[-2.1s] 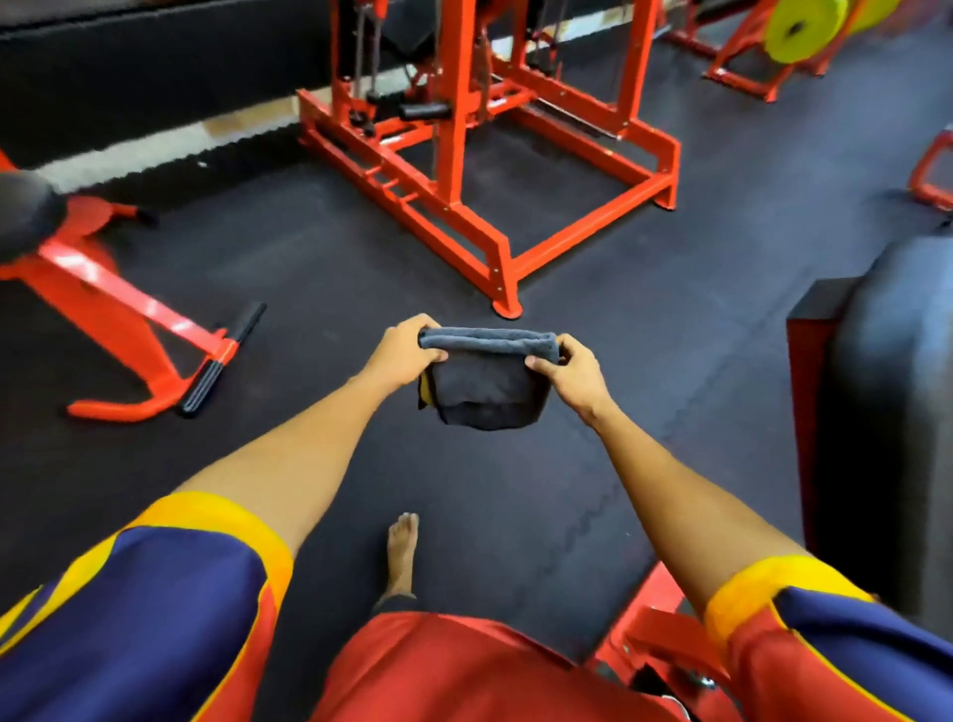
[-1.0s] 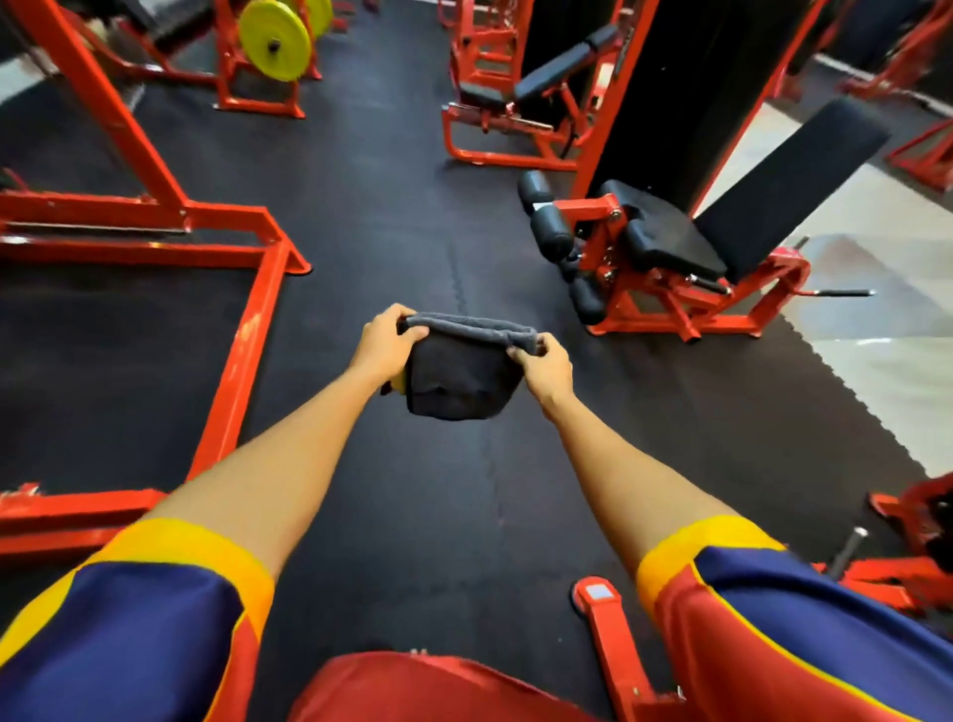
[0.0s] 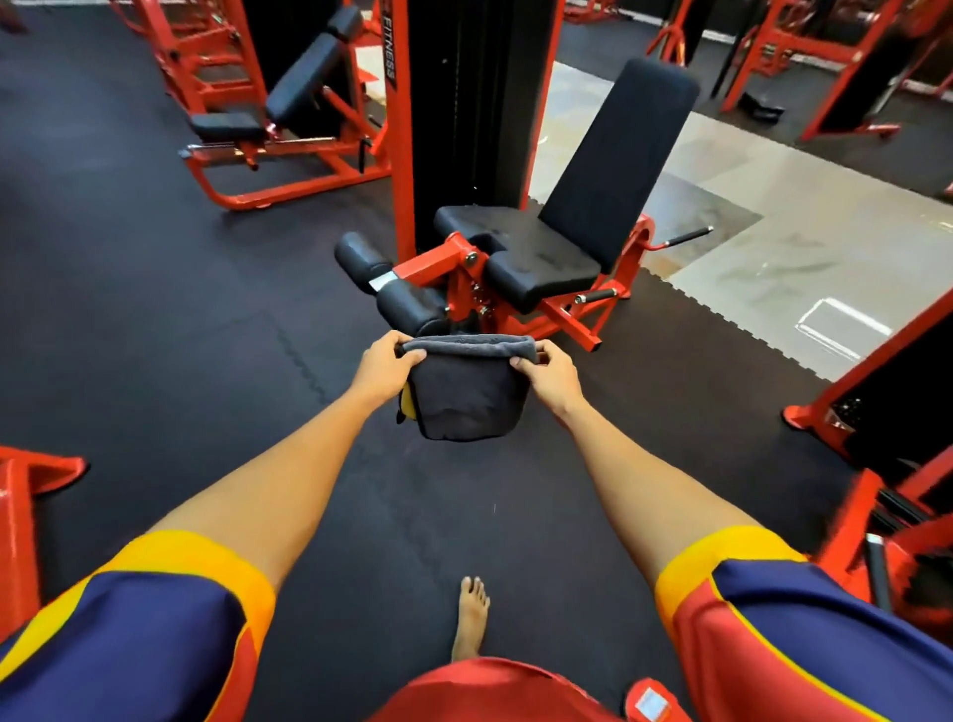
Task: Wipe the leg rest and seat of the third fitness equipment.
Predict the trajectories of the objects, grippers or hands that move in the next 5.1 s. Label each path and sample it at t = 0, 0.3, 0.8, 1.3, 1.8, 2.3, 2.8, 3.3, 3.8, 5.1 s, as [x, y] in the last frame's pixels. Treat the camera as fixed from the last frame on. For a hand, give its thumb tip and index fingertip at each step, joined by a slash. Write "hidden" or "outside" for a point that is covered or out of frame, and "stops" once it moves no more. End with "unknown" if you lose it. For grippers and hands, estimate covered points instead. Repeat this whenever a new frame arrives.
gray and yellow cleaning cloth: [468, 386] [484, 333] [466, 315] [433, 299] [416, 291] [415, 289] [412, 291] [417, 296] [427, 302] [418, 294]
left hand: [421, 351]/[417, 349] [442, 317]/[439, 315] [427, 325]/[427, 318] [432, 318]/[423, 328] [384, 301]/[382, 310] [382, 293]/[388, 317] [383, 286]/[392, 313] [372, 292]/[385, 317] [374, 281]/[395, 308] [377, 274]/[385, 305]
right hand: [513, 364]/[521, 360] [522, 318]/[525, 312] [482, 290]/[484, 286] [422, 284]/[418, 279] [399, 286]/[400, 276] [399, 292]/[396, 276] [395, 296]/[387, 283] [397, 302]/[388, 290] [407, 309]/[400, 294] [390, 294]/[385, 287]

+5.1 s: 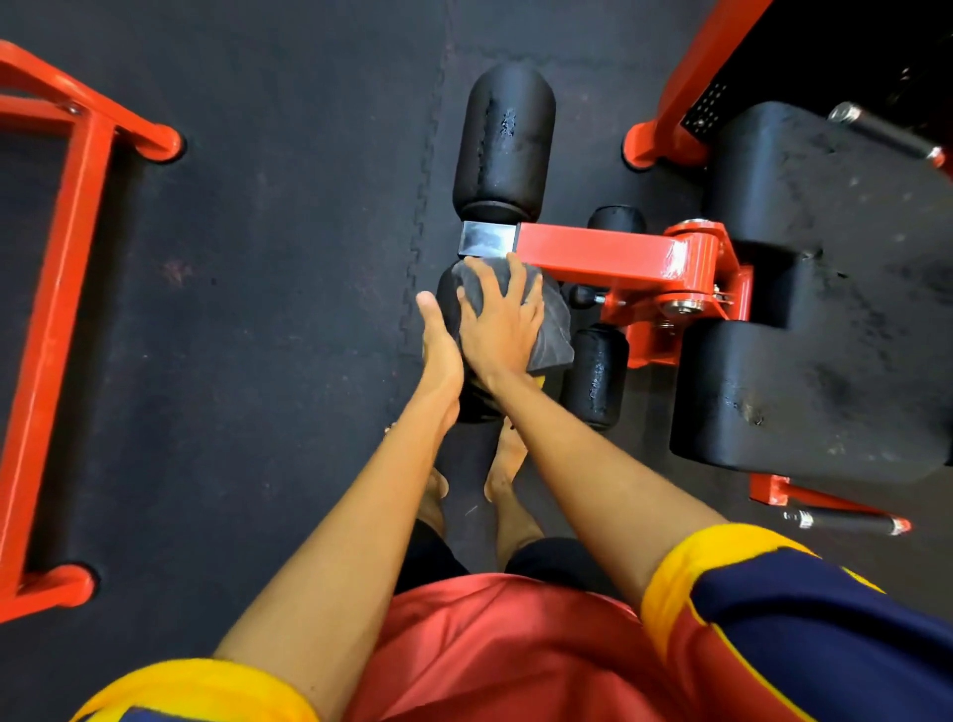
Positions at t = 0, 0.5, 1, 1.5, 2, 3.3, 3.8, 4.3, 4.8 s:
gray and yellow cleaning cloth: [514, 320] [511, 326] [501, 378] [496, 394] [504, 358] [505, 381] [517, 330] [520, 344] [490, 429]
left hand: [422, 284]/[440, 306] [425, 289]/[439, 316] [406, 286]/[451, 321] [399, 294]/[450, 321] [419, 297]/[433, 316] [414, 293]/[447, 321] [429, 292]/[437, 316] [438, 318]/[447, 325] [444, 363]/[439, 361]
right hand: [462, 292]/[473, 264] [464, 302]/[473, 273] [455, 377]/[454, 335] [457, 407]/[452, 360] [458, 354]/[467, 312] [461, 380]/[464, 333] [470, 312]/[479, 272] [463, 317]/[464, 280] [490, 389]/[525, 369]

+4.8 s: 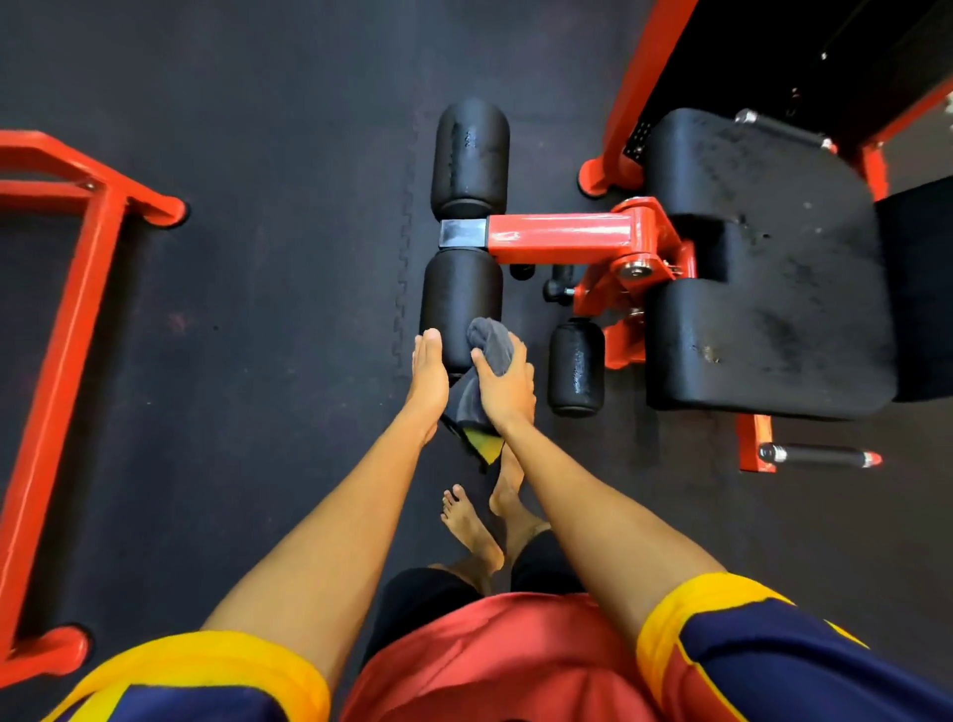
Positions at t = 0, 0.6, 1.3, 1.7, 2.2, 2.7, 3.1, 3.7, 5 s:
gray and yellow cleaning cloth: [481, 390] [575, 433] [597, 367] [586, 358] [587, 384] [583, 360] [584, 358] [588, 370] [589, 376]
left hand: [434, 322]/[430, 338] [516, 408]/[523, 409] [550, 376]/[559, 379] [542, 350]/[553, 362] [545, 346]/[560, 353] [545, 348]/[553, 350] [549, 347]/[555, 350] [549, 347]/[567, 353] [544, 346]/[577, 359]
right hand: [477, 350]/[507, 336] [564, 397]/[601, 383] [574, 365]/[609, 343] [557, 352]/[579, 325] [571, 388]/[582, 357] [591, 329]/[608, 326] [582, 332]/[603, 324] [573, 365]/[588, 338] [574, 374]/[580, 347]

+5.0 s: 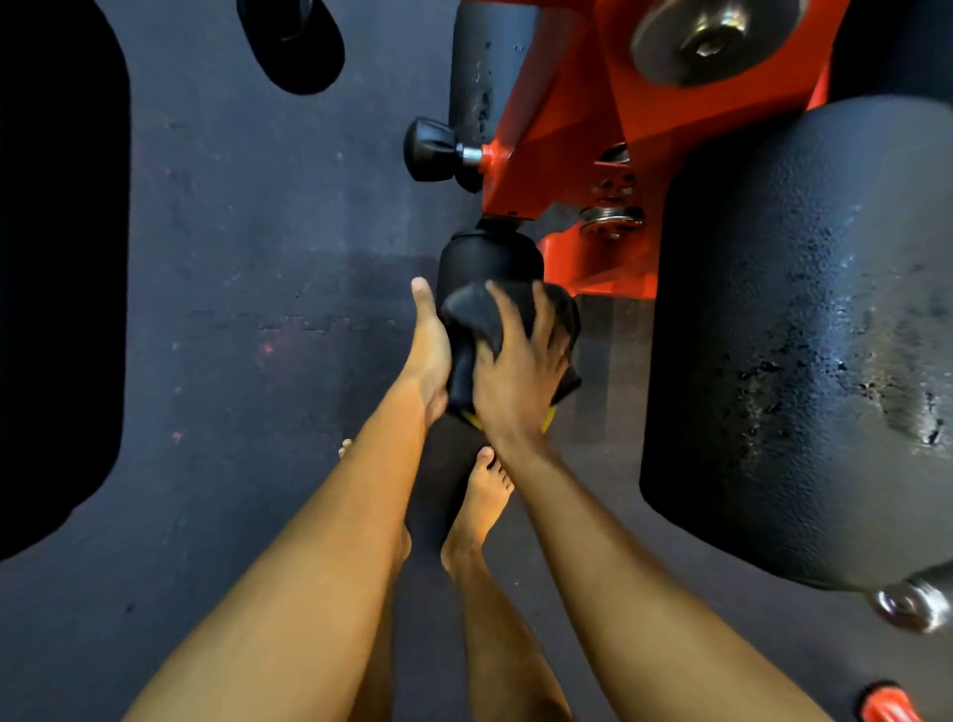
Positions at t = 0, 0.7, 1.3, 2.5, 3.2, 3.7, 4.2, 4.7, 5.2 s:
gray and yellow cleaning cloth: [509, 347] [517, 294] [518, 291] [516, 301] [516, 313] [520, 305] [514, 360] [515, 372] [517, 302]
left hand: [419, 282]/[487, 311] [429, 277]/[475, 294] [450, 261]/[473, 294] [436, 293]/[457, 298] [435, 286]/[452, 315] [435, 289]/[455, 315] [419, 272]/[473, 297] [410, 279]/[462, 300] [427, 271]/[461, 297]
right hand: [481, 342]/[495, 286] [510, 263]/[553, 251] [464, 280]/[506, 237] [471, 280]/[500, 231] [489, 290]/[516, 245] [480, 272]/[506, 236] [468, 376]/[478, 316] [469, 406]/[476, 341] [468, 313]/[478, 259]

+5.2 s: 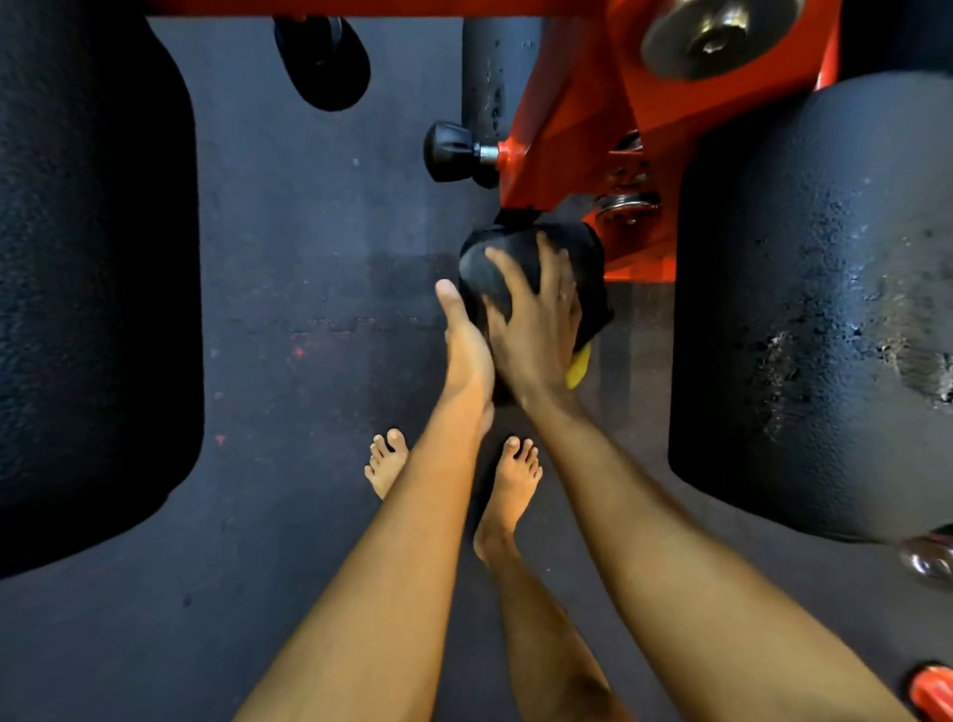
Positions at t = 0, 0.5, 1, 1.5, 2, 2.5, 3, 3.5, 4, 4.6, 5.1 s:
gray and yellow cleaning cloth: [536, 292] [542, 281] [532, 383] [496, 639] hidden hidden hidden hidden hidden hidden hidden
left hand: [450, 267]/[482, 290] [458, 297]/[476, 295] [479, 366]/[514, 385] [485, 711]/[461, 629] unknown
right hand: [489, 305]/[496, 252] [492, 266]/[497, 220] [525, 392]/[509, 346] [484, 625]/[535, 509] unknown

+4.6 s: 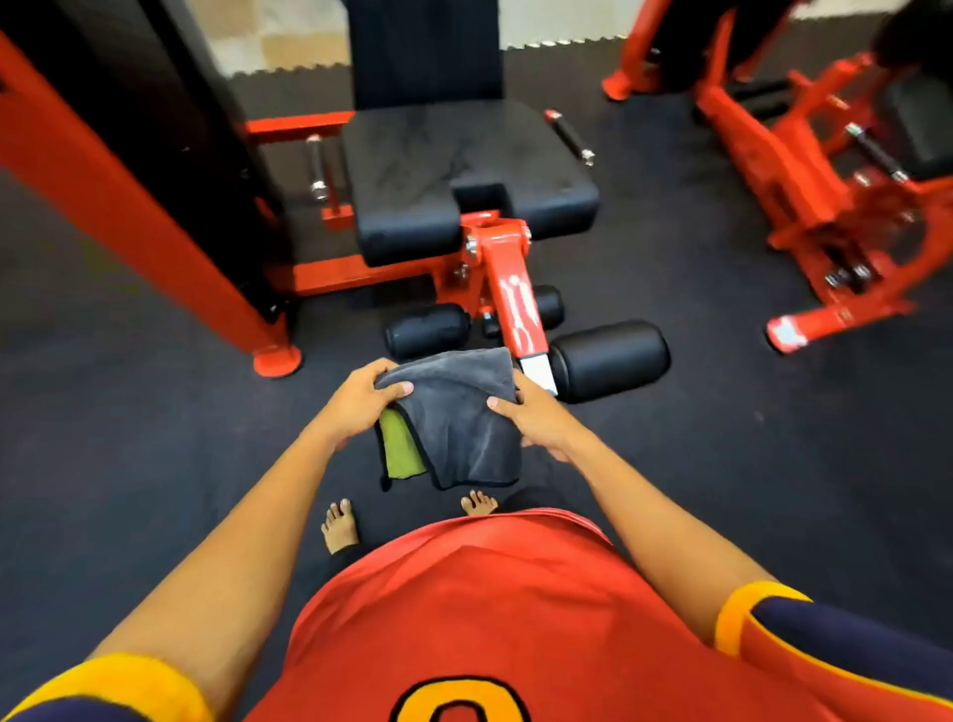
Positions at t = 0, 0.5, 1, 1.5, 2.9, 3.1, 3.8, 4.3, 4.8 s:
gray and yellow cleaning cloth: [453, 417] [455, 453] [468, 424] [461, 408] [465, 408] [477, 407] [434, 414] [455, 411] [466, 408]
left hand: [409, 385]/[405, 384] [409, 424]/[409, 409] [417, 410]/[418, 393] [442, 357]/[432, 364] [477, 344]/[488, 356] [480, 349]/[490, 357] [474, 336]/[477, 357] [485, 344]/[481, 387] [485, 350]/[484, 366]
right hand: [489, 398]/[484, 374] [501, 458]/[506, 450] [518, 425]/[523, 417] [473, 363]/[509, 384] [515, 392]/[534, 408] [496, 361]/[530, 394] [428, 390]/[469, 392] [452, 389]/[490, 379] [491, 383]/[523, 389]

